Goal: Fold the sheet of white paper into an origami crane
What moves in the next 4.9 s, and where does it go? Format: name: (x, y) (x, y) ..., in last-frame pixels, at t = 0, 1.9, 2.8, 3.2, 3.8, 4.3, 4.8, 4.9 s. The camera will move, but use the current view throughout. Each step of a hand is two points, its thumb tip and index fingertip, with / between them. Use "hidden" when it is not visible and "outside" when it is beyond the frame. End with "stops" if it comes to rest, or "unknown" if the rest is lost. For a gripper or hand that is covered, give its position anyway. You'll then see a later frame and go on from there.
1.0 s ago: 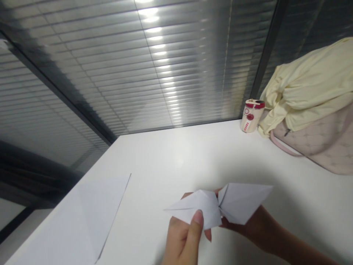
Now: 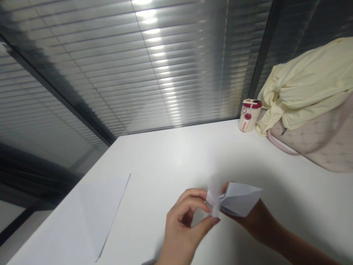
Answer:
white origami paper crane: (222, 201) (214, 205) (205, 191) (208, 197) (210, 197) (214, 203) (210, 201) (210, 201)
right hand: (217, 209)/(217, 204) (222, 190)/(221, 191) (220, 184)/(219, 170) (221, 193)/(212, 194) (215, 195)/(224, 207) (213, 201)/(224, 209) (217, 199)/(211, 188) (217, 200)/(210, 190)

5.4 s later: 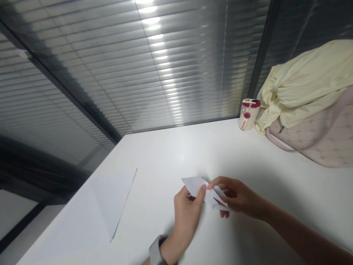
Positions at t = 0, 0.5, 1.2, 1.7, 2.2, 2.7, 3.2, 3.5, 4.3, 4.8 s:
left hand: (206, 186)/(205, 187) (217, 196)/(204, 174) (211, 190)/(206, 180) (212, 192)/(211, 187) (209, 189)/(208, 189) (208, 188)/(206, 187) (206, 186)/(205, 185) (206, 185)/(205, 185) (209, 188)/(208, 190) (209, 188)/(209, 192)
right hand: (215, 200)/(208, 191) (214, 190)/(213, 187) (217, 193)/(213, 190) (217, 192)/(215, 195) (214, 190)/(215, 197) (213, 190)/(214, 195) (214, 189)/(214, 193) (214, 187)/(214, 192) (217, 184)/(220, 191) (217, 184)/(220, 190)

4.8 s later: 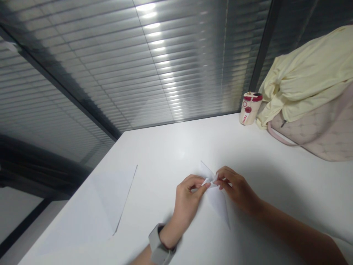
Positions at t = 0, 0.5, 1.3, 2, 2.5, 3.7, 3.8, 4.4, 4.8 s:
left hand: (210, 183)/(209, 187) (209, 183)/(208, 187) (210, 183)/(206, 187) (208, 184)/(208, 188) (207, 184)/(207, 188) (208, 183)/(204, 187) (209, 183)/(205, 186) (212, 181)/(206, 183) (211, 181)/(208, 179)
right hand: (217, 179)/(220, 185) (217, 179)/(221, 185) (219, 179)/(222, 184) (218, 181)/(219, 186) (219, 180)/(221, 186) (218, 180)/(220, 184) (217, 181)/(220, 184) (216, 186)/(221, 190) (217, 186)/(220, 191)

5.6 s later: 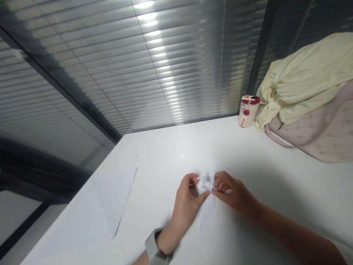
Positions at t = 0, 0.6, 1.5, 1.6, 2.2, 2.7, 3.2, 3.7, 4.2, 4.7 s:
left hand: (209, 193)/(200, 179) (213, 199)/(205, 174) (209, 186)/(206, 186) (208, 185)/(206, 187) (204, 184)/(203, 187) (205, 185)/(204, 187) (206, 187)/(206, 190) (206, 185)/(205, 189) (207, 186)/(207, 186) (206, 182)/(205, 185)
right hand: (214, 192)/(214, 184) (216, 195)/(209, 187) (212, 185)/(212, 184) (212, 183)/(213, 186) (216, 182)/(216, 186) (216, 184)/(216, 186) (217, 184)/(219, 188) (215, 182)/(219, 185) (215, 183)/(212, 182) (217, 178)/(217, 180)

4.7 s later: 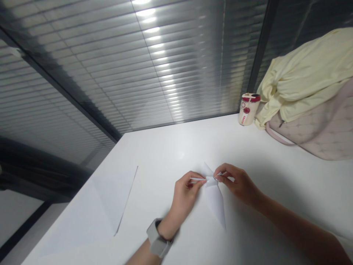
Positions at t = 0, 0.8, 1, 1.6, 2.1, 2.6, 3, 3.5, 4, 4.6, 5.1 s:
white origami paper crane: (211, 185) (212, 185) (210, 185) (210, 187) (209, 189) (209, 189) (208, 190) (208, 190) (209, 188) (211, 174) (208, 172)
left hand: (206, 180)/(205, 182) (206, 180)/(205, 184) (205, 178)/(204, 182) (205, 180)/(204, 183) (207, 181)/(205, 184) (207, 181)/(205, 185) (208, 182)/(205, 185) (201, 184)/(199, 183) (200, 191)/(197, 185) (192, 173)/(190, 170) (185, 170)/(182, 167)
right hand: (217, 176)/(217, 178) (217, 177)/(215, 179) (216, 176)/(215, 177) (217, 182)/(213, 181) (219, 187)/(209, 186) (219, 192)/(209, 192) (220, 193)/(210, 193) (220, 193)/(210, 193) (218, 192)/(208, 192) (227, 175)/(220, 164) (224, 165)/(215, 165)

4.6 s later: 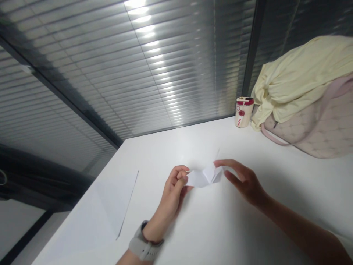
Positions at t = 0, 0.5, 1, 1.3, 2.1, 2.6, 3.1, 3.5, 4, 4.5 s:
white origami paper crane: (207, 176) (205, 174) (204, 179) (205, 179) (203, 179) (205, 178) (205, 183) (212, 187) (210, 186) (209, 184)
left hand: (190, 176)/(188, 173) (182, 173)/(179, 170) (186, 173)/(184, 172) (186, 175)/(185, 174) (194, 175)/(195, 179) (200, 178)/(202, 178) (205, 183)/(204, 179) (198, 178)/(192, 168) (205, 180)/(203, 182) (202, 180)/(201, 181)
right hand: (222, 176)/(216, 166) (220, 166)/(212, 167) (216, 177)/(224, 183) (217, 176)/(225, 182) (215, 175)/(222, 182) (213, 180)/(213, 175) (211, 189)/(207, 179) (211, 179)/(214, 180) (210, 179)/(212, 179) (211, 177)/(215, 179)

